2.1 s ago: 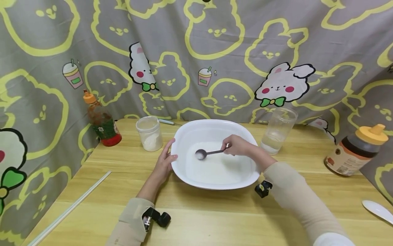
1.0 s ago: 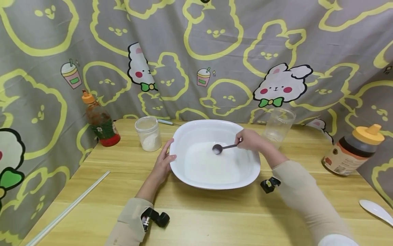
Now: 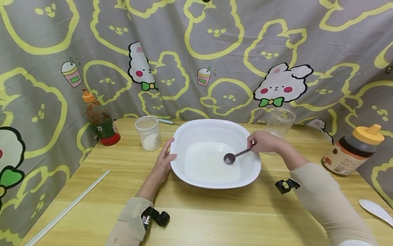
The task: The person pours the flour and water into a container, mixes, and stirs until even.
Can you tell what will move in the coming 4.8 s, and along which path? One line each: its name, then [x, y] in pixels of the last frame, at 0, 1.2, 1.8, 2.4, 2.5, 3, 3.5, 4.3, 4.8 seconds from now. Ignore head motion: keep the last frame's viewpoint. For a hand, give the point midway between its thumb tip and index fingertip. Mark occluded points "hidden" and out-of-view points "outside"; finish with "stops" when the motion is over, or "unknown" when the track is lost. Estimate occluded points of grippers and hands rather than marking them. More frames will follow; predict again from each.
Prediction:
dark brown long-handled spoon: [238, 154] [235, 152] [205, 152] [239, 161] [241, 154] [209, 147] [225, 170] [223, 162] [227, 152]
right hand: [251, 151] [248, 149] [218, 153] [253, 155] [253, 150] [221, 149] [239, 163] [239, 158] [240, 152]

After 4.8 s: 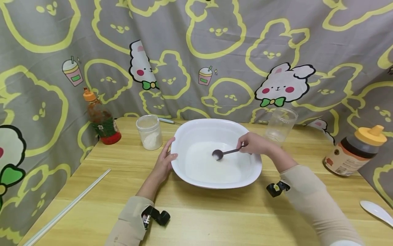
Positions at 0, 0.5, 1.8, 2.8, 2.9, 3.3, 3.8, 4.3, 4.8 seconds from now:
dark brown long-handled spoon: [228, 152] [236, 157] [215, 160] [221, 164] [226, 165] [232, 150] [220, 165] [229, 150] [225, 166]
right hand: [241, 152] [249, 154] [231, 159] [236, 161] [242, 160] [244, 150] [235, 162] [242, 151] [239, 161]

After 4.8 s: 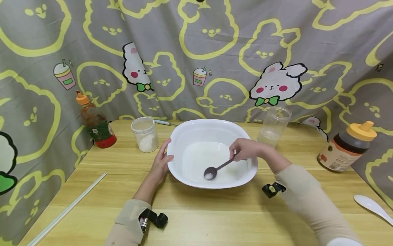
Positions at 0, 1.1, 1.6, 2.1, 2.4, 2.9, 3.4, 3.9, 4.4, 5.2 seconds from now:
dark brown long-handled spoon: [221, 166] [234, 157] [209, 161] [234, 152] [212, 150] [224, 170] [229, 147] [203, 164] [237, 165] [208, 148]
right hand: [235, 160] [247, 153] [224, 160] [247, 149] [225, 151] [238, 163] [241, 146] [218, 161] [250, 159] [220, 151]

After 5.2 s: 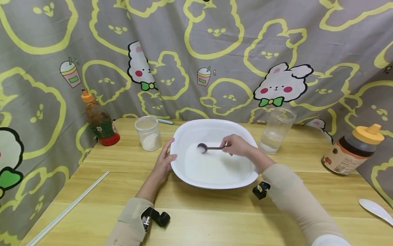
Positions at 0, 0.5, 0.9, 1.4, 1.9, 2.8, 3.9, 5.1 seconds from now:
dark brown long-handled spoon: [211, 148] [221, 173] [243, 164] [233, 146] [208, 166] [234, 146] [242, 154] [237, 156]
right hand: [223, 151] [235, 168] [257, 158] [243, 147] [223, 163] [243, 147] [254, 151] [249, 154]

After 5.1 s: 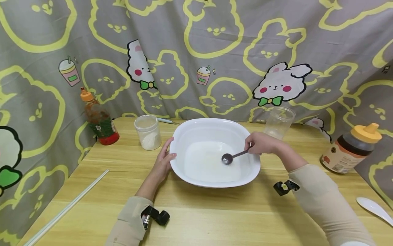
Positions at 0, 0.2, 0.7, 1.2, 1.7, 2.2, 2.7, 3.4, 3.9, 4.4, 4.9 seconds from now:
dark brown long-handled spoon: [236, 155] [230, 149] [231, 162] [215, 155] [236, 153] [218, 163] [231, 150] [238, 158] [215, 160] [235, 153] [220, 167]
right hand: [249, 153] [241, 152] [244, 158] [229, 158] [247, 152] [232, 161] [243, 151] [250, 154] [231, 158] [249, 152] [237, 162]

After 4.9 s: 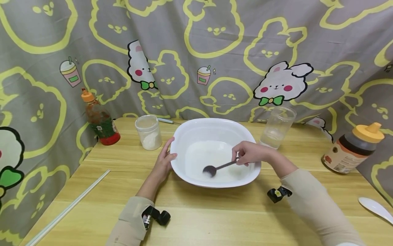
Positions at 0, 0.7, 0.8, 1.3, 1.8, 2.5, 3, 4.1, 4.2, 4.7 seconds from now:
dark brown long-handled spoon: [220, 167] [217, 157] [218, 164] [235, 147] [219, 169] [220, 149] [236, 161] [237, 149] [229, 147] [224, 167]
right hand: [237, 162] [232, 159] [235, 162] [245, 149] [235, 164] [231, 153] [250, 156] [247, 151] [239, 151] [240, 162]

